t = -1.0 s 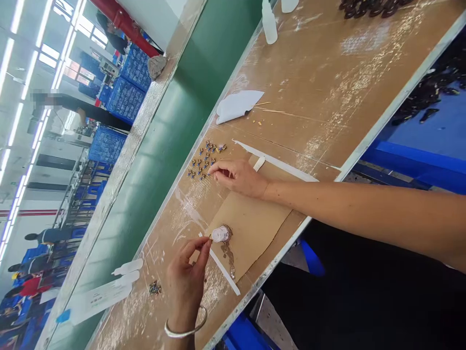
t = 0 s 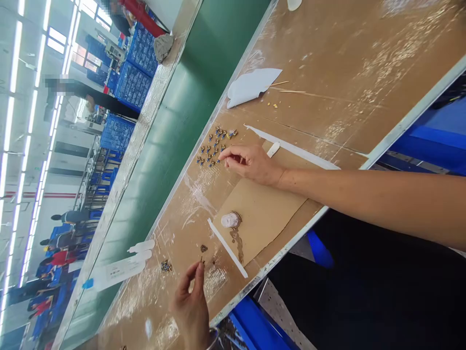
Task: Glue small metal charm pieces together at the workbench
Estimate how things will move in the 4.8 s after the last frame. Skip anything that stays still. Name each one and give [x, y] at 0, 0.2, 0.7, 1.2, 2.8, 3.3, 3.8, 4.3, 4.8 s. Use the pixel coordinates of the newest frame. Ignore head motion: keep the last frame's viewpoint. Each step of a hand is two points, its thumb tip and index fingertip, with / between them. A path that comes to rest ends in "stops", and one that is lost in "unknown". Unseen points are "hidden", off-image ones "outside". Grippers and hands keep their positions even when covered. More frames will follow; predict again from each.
small gold and dark metal charm: [202, 261] [209, 265] [212, 265] [213, 264] [237, 273] [204, 216] [234, 145] [243, 143] [243, 143]
thin white-tipped applicator stick: [220, 160] [220, 162] [220, 163] [220, 162] hidden [222, 159] [240, 120] [241, 125] [235, 141]
left hand: [203, 265]/[199, 265] [209, 272]/[207, 271] [211, 268]/[210, 270] [213, 266]/[212, 268] unknown
right hand: [230, 161]/[220, 163] [230, 163]/[222, 165] [230, 162]/[223, 166] [230, 163]/[222, 167] [240, 274]/[234, 277] [235, 166]/[225, 166] [251, 120]/[242, 123] [252, 125]/[244, 126] [245, 149]/[240, 147]

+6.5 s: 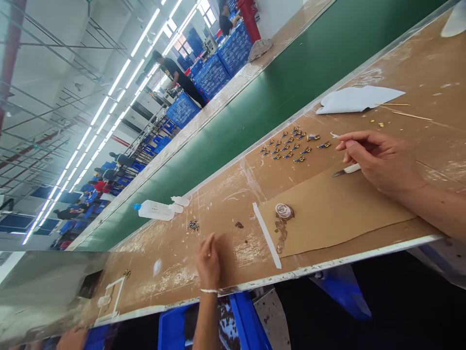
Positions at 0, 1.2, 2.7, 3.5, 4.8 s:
small gold and dark metal charm: hidden [206, 244] [250, 216] [281, 198] [241, 238]
thin white-tipped applicator stick: [336, 136] [339, 133] [307, 149] stops
left hand: [212, 242]/[215, 235] [205, 243]/[203, 241] [254, 222]/[244, 218] [281, 204]/[278, 202] [241, 241]/[236, 239]
right hand: [346, 144]/[337, 142] [342, 146]/[333, 145] [318, 152]/[304, 153] [315, 151]/[301, 152] [316, 155]/[303, 155]

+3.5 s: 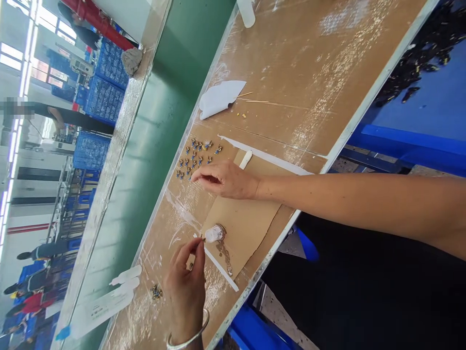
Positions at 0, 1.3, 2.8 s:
small gold and dark metal charm: [202, 238] [198, 291] [212, 280]
left hand: [203, 246]/[202, 243] [198, 299]/[195, 297] outside

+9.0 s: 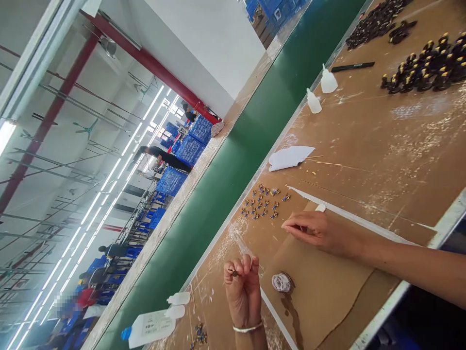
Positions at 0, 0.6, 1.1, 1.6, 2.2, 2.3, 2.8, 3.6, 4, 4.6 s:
small gold and dark metal charm: [234, 274] [226, 281] outside outside [259, 231] [262, 223] [266, 221] [270, 222] stops
left hand: [232, 275]/[236, 272] [228, 287]/[223, 282] outside outside [257, 236]/[253, 233] [262, 227]/[259, 225] [267, 223]/[263, 223] [247, 338]/[250, 334] [249, 329]/[253, 324] outside
right hand: [290, 228]/[287, 233] [290, 230]/[289, 236] [290, 239]/[290, 241] [291, 238]/[288, 241] [290, 223]/[287, 228] [290, 221]/[287, 226] [289, 222]/[288, 228] [292, 230]/[294, 229] [294, 227]/[294, 226] [292, 229]/[293, 230]

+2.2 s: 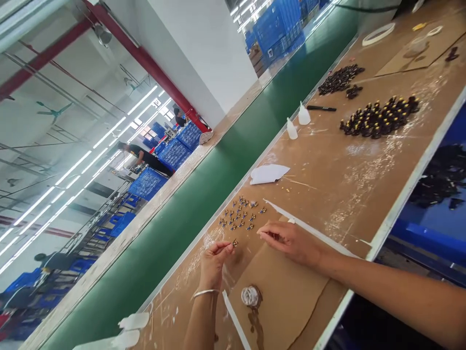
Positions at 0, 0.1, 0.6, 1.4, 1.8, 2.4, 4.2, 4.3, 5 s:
small gold and dark metal charm: [234, 243] [238, 235] [242, 233] stops
small gold and dark metal charm: hidden hidden hidden hidden hidden hidden hidden outside [227, 325]
left hand: [232, 247]/[228, 244] [238, 238]/[235, 237] [242, 235]/[239, 235] outside outside/[217, 346] outside outside outside [226, 333]/[220, 328]

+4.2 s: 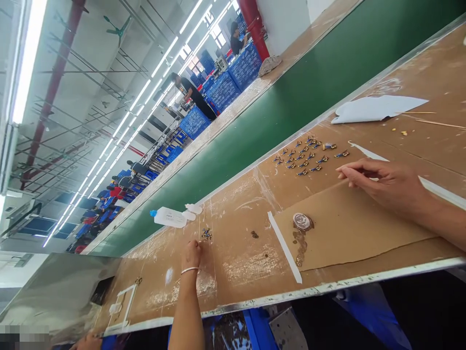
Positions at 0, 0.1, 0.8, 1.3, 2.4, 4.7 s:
small gold and dark metal charm: hidden [198, 244] [278, 224] [293, 208] [290, 209] [269, 247]
thin white-tipped applicator stick: hidden [343, 170] [348, 165] [349, 166] [352, 163] [349, 169]
left hand: [201, 235]/[199, 236] [203, 238]/[202, 242] [279, 226]/[269, 224] [300, 211]/[286, 211] [295, 211]/[281, 213] [272, 248]/[265, 251]

